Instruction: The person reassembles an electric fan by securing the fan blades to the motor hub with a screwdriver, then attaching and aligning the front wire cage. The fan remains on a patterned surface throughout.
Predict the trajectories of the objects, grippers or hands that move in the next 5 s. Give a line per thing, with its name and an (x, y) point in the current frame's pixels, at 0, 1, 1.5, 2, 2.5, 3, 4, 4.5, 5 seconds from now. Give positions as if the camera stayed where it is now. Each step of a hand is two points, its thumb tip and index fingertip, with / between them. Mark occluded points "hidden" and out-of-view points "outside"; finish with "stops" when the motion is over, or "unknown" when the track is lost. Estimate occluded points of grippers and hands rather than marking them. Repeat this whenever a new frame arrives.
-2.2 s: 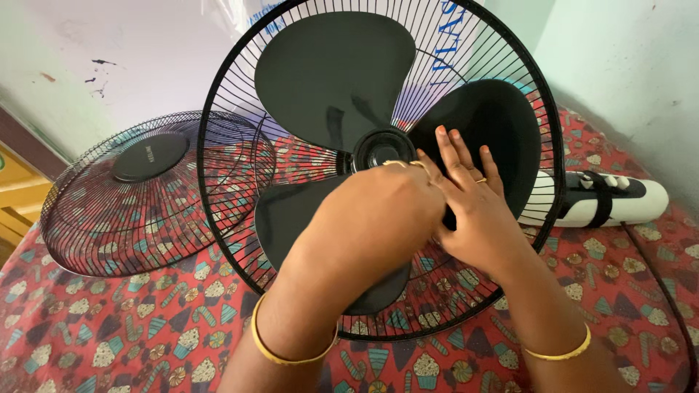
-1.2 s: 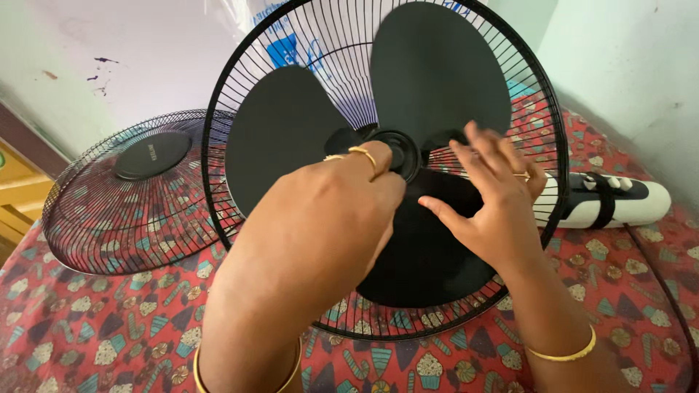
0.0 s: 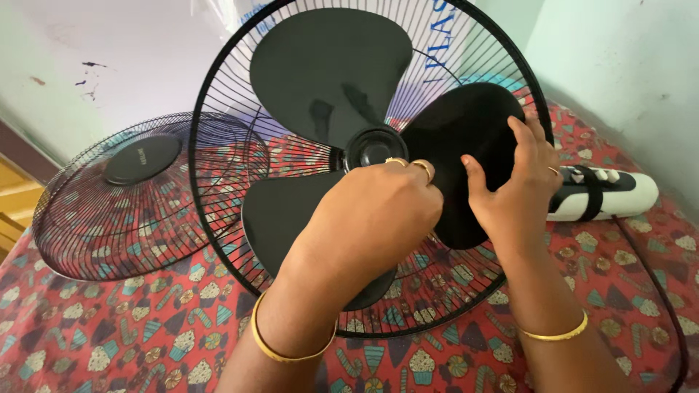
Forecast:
left hand: (411, 206)/(405, 211) (402, 190)/(401, 195) (412, 212)/(402, 201) (412, 212)/(408, 206) (406, 207)/(405, 206) (401, 211)/(402, 202) (408, 195)/(395, 184) (421, 209)/(399, 198) (427, 185)/(418, 184)
right hand: (466, 160)/(514, 119) (466, 158)/(510, 118) (487, 145)/(540, 115) (423, 194)/(484, 146) (415, 226)/(467, 164) (430, 235)/(475, 151) (448, 184)/(476, 60) (427, 193)/(441, 79) (442, 182)/(437, 81)

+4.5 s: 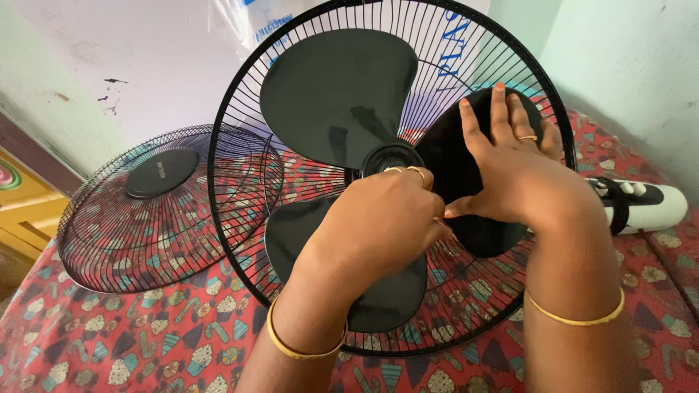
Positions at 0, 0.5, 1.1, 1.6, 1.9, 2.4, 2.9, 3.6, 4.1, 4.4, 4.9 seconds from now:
green and orange screwdriver: hidden hidden (317, 154) (365, 183) (368, 190) (376, 193) (405, 206) (409, 215) (420, 209) (425, 204) (425, 209)
left hand: (443, 239)/(419, 226) (449, 214)/(439, 212) (331, 146)/(303, 143) (379, 190)/(354, 174) (381, 202)/(354, 185) (385, 205)/(371, 183) (410, 216)/(394, 203) (410, 218)/(390, 219) (409, 228)/(393, 223) (416, 231)/(401, 228) (413, 236)/(400, 233)
right hand: (446, 217)/(461, 101) (462, 205)/(457, 103) (510, 216)/(536, 210) (496, 233)/(510, 158) (474, 226)/(486, 149) (446, 237)/(459, 187) (419, 242)/(431, 212) (469, 234)/(472, 165) (459, 228)/(452, 142) stops

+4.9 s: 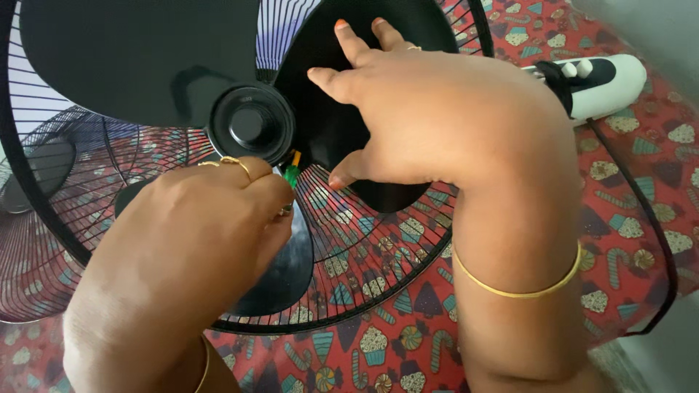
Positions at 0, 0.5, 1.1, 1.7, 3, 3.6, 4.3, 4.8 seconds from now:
black three-blade fan propeller: (250, 124) (245, 123) (248, 123) (244, 128) (265, 121) (280, 118) (279, 128) (264, 144)
left hand: (281, 215)/(261, 216) (281, 218)/(263, 216) (291, 190)/(289, 186) (287, 188)/(282, 201) (300, 171)/(280, 181) (293, 189)/(294, 193) (301, 229)/(299, 226) unknown
right hand: (350, 180)/(319, 68) (349, 183)/(317, 66) (374, 121)/outside (380, 139)/outside (362, 15)/outside (373, 12)/outside (370, 14)/(381, 0) (315, 49)/outside

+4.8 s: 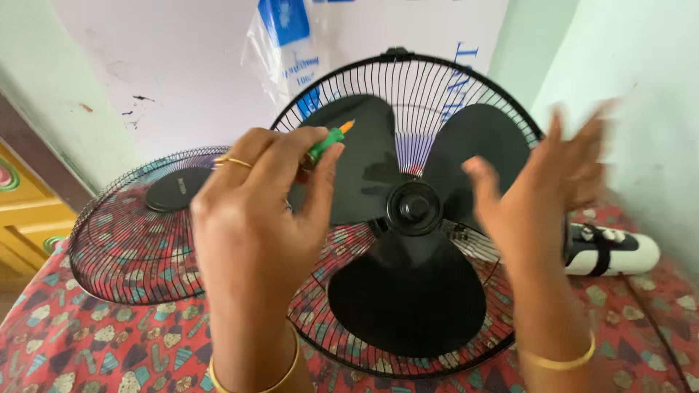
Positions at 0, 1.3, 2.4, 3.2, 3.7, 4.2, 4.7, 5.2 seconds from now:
green and orange screwdriver: (329, 141) (344, 259) (375, 243) (387, 245) (384, 243) (170, 248) (232, 298) (239, 230)
left hand: (334, 137)/(317, 126) (344, 273)/(346, 280) (366, 281)/(374, 248) (385, 283)/(395, 250) (380, 278)/(389, 249) (105, 251)/(126, 233) (251, 224)/(256, 235) (263, 214)/(247, 224)
right hand: (472, 167)/(561, 114) (413, 257)/(412, 258) (411, 256)/(413, 257) (410, 256)/(410, 251) (408, 254)/(408, 248) (531, 211)/(517, 226) (556, 218)/(572, 212) (567, 211)/(579, 218)

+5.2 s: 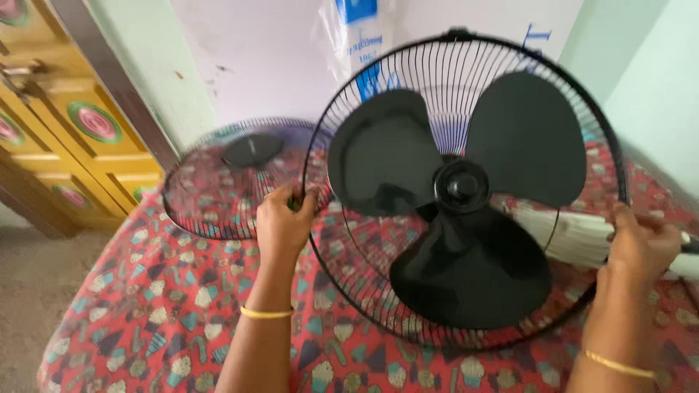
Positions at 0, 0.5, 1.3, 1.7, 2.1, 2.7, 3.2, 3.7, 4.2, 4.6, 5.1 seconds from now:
black three-blade fan propeller: (462, 186) (456, 195) (454, 200) (479, 188) (466, 198) (464, 198) (462, 202) (455, 199) (457, 205) (455, 203) (453, 190)
electric fan body with rear wire cage: (464, 191) (458, 202) (449, 203) (431, 213) (428, 215) (425, 216) (422, 220) (414, 209) (419, 213) (418, 209) (409, 197)
left hand: (315, 190)/(301, 198) (424, 34)/(417, 41) (463, 46)/(428, 54) (472, 51)/(437, 55) (446, 56)/(430, 61) (439, 46)/(425, 47) (495, 47)/(456, 56) (501, 57)/(476, 61) (553, 100)/(528, 85) (552, 96)/(531, 91) (603, 233)/(602, 216)
right hand: (618, 211)/(632, 219) (615, 202)/(614, 204) (619, 197)/(620, 212) (526, 197)/(556, 172) (483, 219)/(503, 174) (489, 215)/(503, 175) (486, 217)/(504, 174) (480, 215)/(505, 171) (478, 217)/(503, 171) (478, 216)/(504, 170) (498, 220)/(519, 179)

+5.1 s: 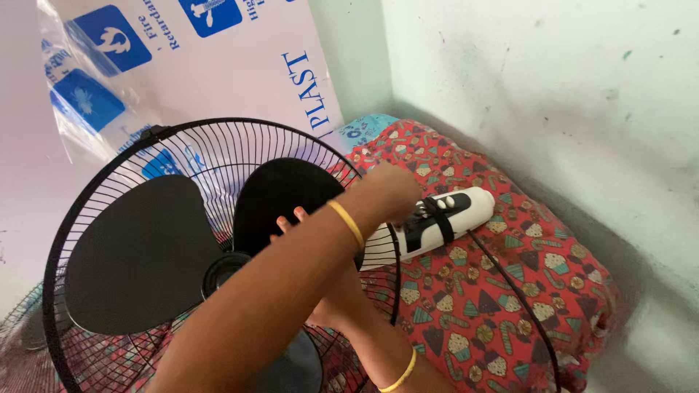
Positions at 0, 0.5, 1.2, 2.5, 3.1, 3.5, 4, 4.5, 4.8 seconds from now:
black three-blade fan propeller: (226, 275) (223, 276) (234, 268) (265, 247) (248, 265) (242, 271) (223, 283) stops
electric fan body with rear wire cage: (226, 273) (223, 271) (234, 268) (271, 247) (262, 254) (264, 254) (259, 255) stops
left hand: (398, 225)/(395, 208) (386, 227)/(390, 207) (397, 204)/(392, 208) outside outside outside outside outside outside
right hand: (275, 287)/(276, 239) (400, 330)/(411, 323) (388, 302)/(394, 307) (398, 296)/(416, 291) outside outside outside outside outside

